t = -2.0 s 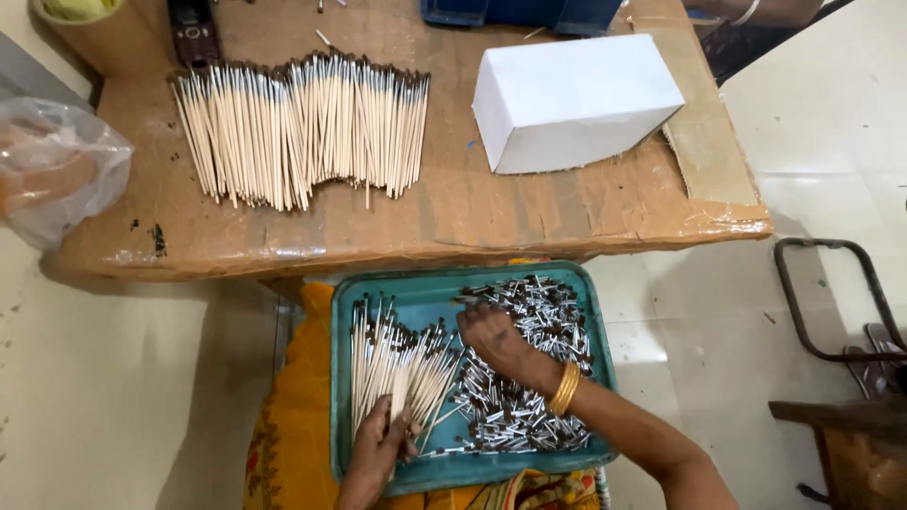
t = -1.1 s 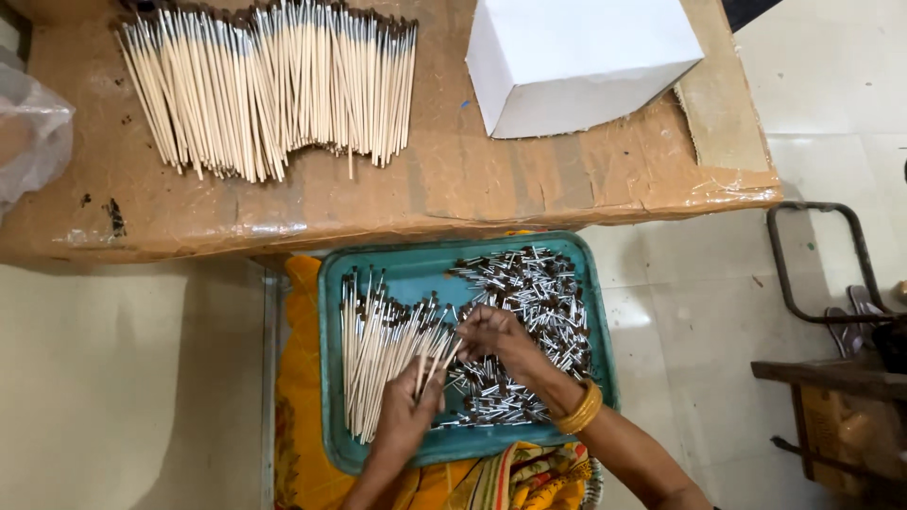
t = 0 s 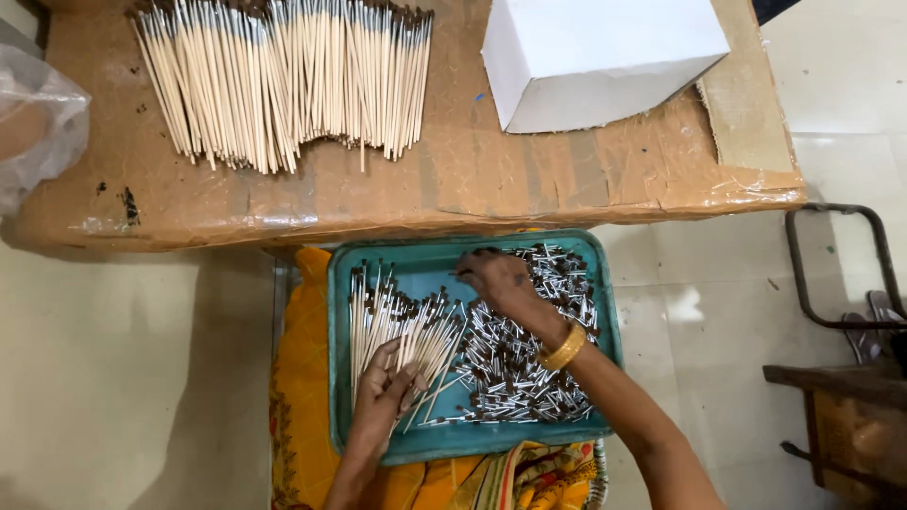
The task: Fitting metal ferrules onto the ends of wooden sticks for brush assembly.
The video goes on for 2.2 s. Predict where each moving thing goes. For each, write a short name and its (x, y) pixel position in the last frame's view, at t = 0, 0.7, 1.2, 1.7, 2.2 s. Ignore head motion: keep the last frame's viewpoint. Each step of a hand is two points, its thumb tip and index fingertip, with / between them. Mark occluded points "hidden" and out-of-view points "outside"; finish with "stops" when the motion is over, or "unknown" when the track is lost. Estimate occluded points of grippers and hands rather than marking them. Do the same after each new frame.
small bunch of wooden sticks: (402, 361) (435, 381) (390, 364) (423, 376) (422, 359)
metal ferrule with bristles: (462, 275) (480, 323) hidden hidden hidden
metal ferrule with bristles: hidden hidden (456, 264) (462, 320) (436, 317)
left hand: (413, 363)/(413, 345) (444, 371)/(453, 365) (402, 377)/(407, 372) (423, 374)/(434, 361) (415, 379)/(418, 360)
right hand: (466, 277)/(461, 265) (479, 317)/(479, 321) (473, 288)/(458, 272) (467, 308)/(466, 313) (439, 317)/(443, 320)

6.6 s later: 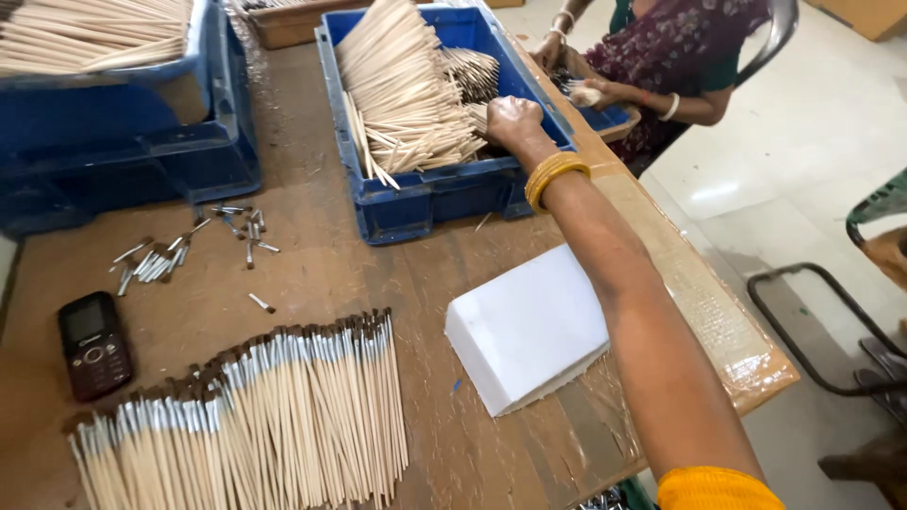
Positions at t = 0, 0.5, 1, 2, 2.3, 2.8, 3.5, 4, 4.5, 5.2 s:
white cardboard box: (530, 326) (530, 326) (530, 326) (530, 326) (530, 326) (530, 326) (564, 305) (475, 237) (281, 249) (261, 261)
thick bundle of wooden sticks: (479, 120) (542, 87) (567, 417) (515, 483) (521, 493) outside (689, 434) (723, 383) (605, 297) (591, 304)
right hand: (493, 130)/(499, 119) (555, 132)/(562, 71) (542, 456)/(537, 431) outside/(460, 441) outside/(458, 452) outside (661, 395)/(689, 399) (714, 346)/(741, 340) (581, 258)/(606, 261) (557, 275)/(579, 278)

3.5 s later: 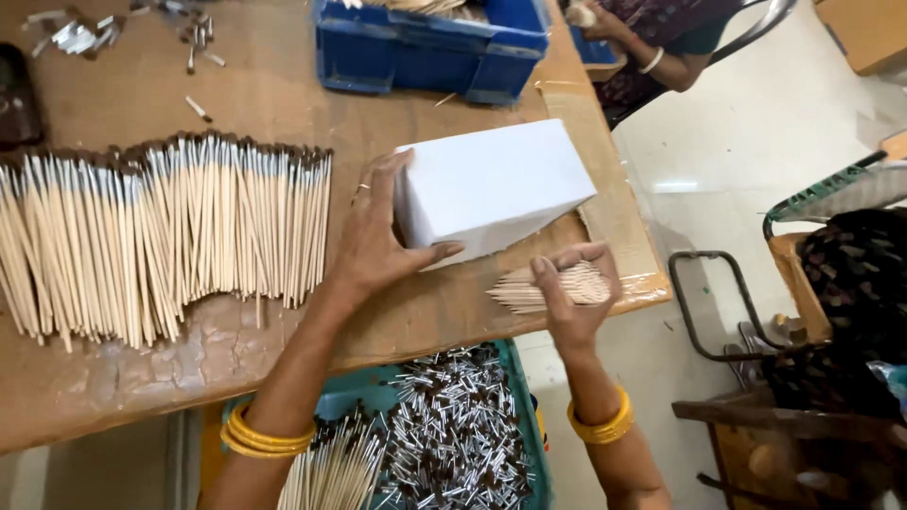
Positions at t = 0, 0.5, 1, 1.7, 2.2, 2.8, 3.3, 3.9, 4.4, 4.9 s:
white cardboard box: (492, 188) (427, 97) (239, 44) (212, 37) (223, 41) (261, 60) (341, 90) (481, 203) (487, 190) (495, 194)
thick bundle of wooden sticks: (553, 288) (588, 247) (517, 158) (506, 167) (505, 166) (507, 167) (570, 163) (629, 160) (675, 246) (507, 460)
left hand: (456, 250)/(398, 147) (335, 178)/(315, 153) (197, 187)/(211, 164) (187, 188)/(195, 152) (189, 188)/(197, 156) (211, 182)/(227, 154) (262, 181)/(271, 164) (458, 267)/(432, 177) (464, 273)/(435, 186) (460, 493)/(502, 467)
right hand: (540, 255)/(561, 261) (590, 215)/(611, 213) (507, 118)/(526, 125) (485, 136)/(503, 142) (484, 135)/(500, 140) (490, 136)/(506, 141) (589, 115)/(606, 123) (640, 122)/(652, 126) (677, 213)/(689, 221) outside

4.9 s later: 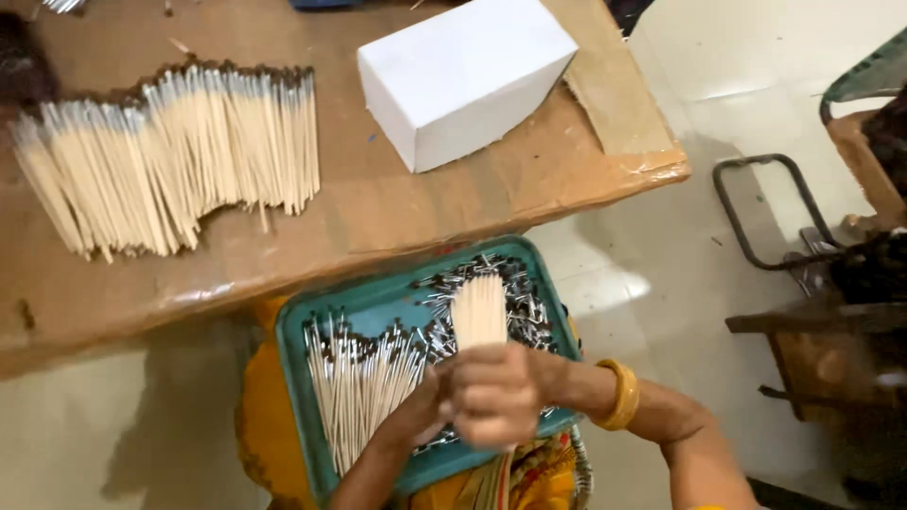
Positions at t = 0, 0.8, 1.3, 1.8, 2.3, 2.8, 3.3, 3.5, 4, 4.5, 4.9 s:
thick bundle of wooden sticks: (480, 333) (420, 427) (371, 393) (341, 381) (353, 374) (357, 388) (415, 408) (376, 396) (343, 388) (353, 391) (391, 411)
metal ferrule with bristles: hidden hidden hidden (416, 296) (423, 302) (424, 321) (421, 343) hidden hidden hidden hidden
metal ferrule with bristles: hidden hidden hidden hidden hidden hidden hidden hidden (404, 293) (414, 330) (411, 348)
left hand: (446, 372)/(491, 354) (439, 445)/(431, 425) (401, 404)/(392, 382) (370, 385)/(357, 362) (385, 387)/(374, 364) (397, 394)/(393, 380) (409, 405)/(394, 385) (391, 416)/(377, 388) (382, 390)/(368, 373) (387, 393)/(383, 384) (402, 412)/(383, 392)
right hand: (453, 410)/(466, 403) (496, 471)/(479, 459) (434, 317)/(420, 306) (409, 304)/(410, 293) (424, 294)/(423, 293) (433, 308)/(431, 312) (421, 332)/(427, 336) (406, 329)/(410, 334) (408, 303)/(413, 297) (416, 316)/(418, 321) (407, 334)/(412, 340)

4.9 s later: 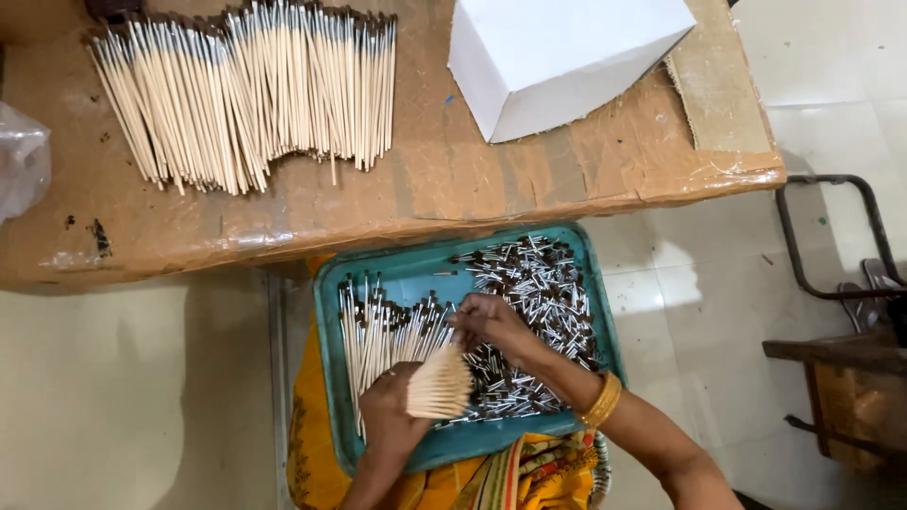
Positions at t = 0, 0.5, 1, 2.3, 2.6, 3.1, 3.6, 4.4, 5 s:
thick bundle of wooden sticks: (434, 387) (381, 378) (403, 372) (404, 367) (400, 365) (379, 380) (399, 377) (409, 364) (394, 385)
metal ferrule with bristles: hidden hidden hidden hidden hidden hidden (469, 287) (486, 311) hidden
left hand: (444, 389)/(428, 367) (418, 387)/(415, 371) (436, 376)/(430, 361) (442, 377)/(435, 364) (440, 379)/(436, 370) (413, 394)/(408, 385) (429, 391)/(416, 371) (445, 373)/(441, 366) (425, 400)/(416, 392)
right hand: (455, 312)/(459, 318) (452, 302)/(452, 310) (452, 325)/(452, 327) (466, 315)/(467, 318) (469, 320)/(474, 319) (437, 294)/(434, 275) (466, 293)/(469, 291) (492, 296)/(492, 302) (478, 281)/(472, 268)

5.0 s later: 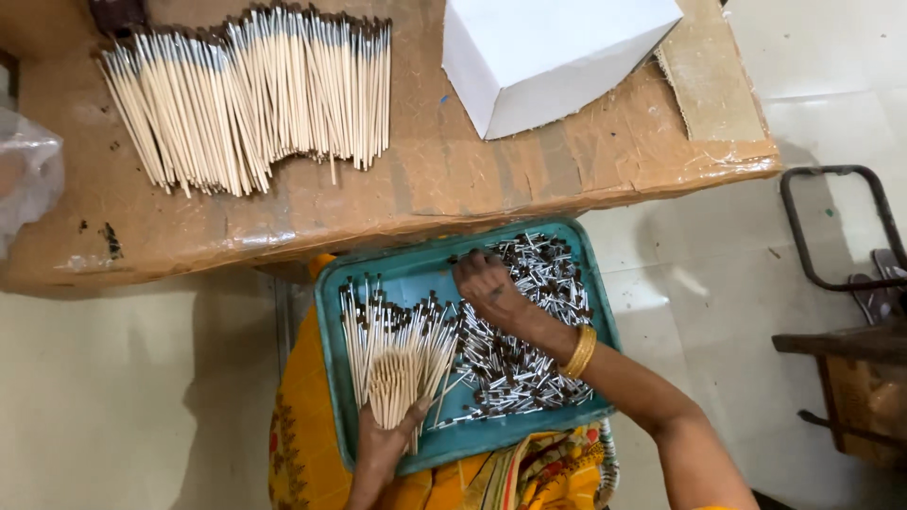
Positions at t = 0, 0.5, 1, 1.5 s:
thick bundle of wooden sticks: (394, 388) (404, 370) (447, 401) (382, 394)
metal ferrule with bristles: (458, 261) (471, 318) (466, 340) hidden
left hand: (425, 403)/(415, 395) (439, 381)/(437, 369) (457, 403)/(440, 378) (416, 404)/(408, 391)
right hand: (476, 285)/(470, 271) (476, 307)/(472, 312) (464, 325)/(464, 333) (473, 285)/(453, 273)

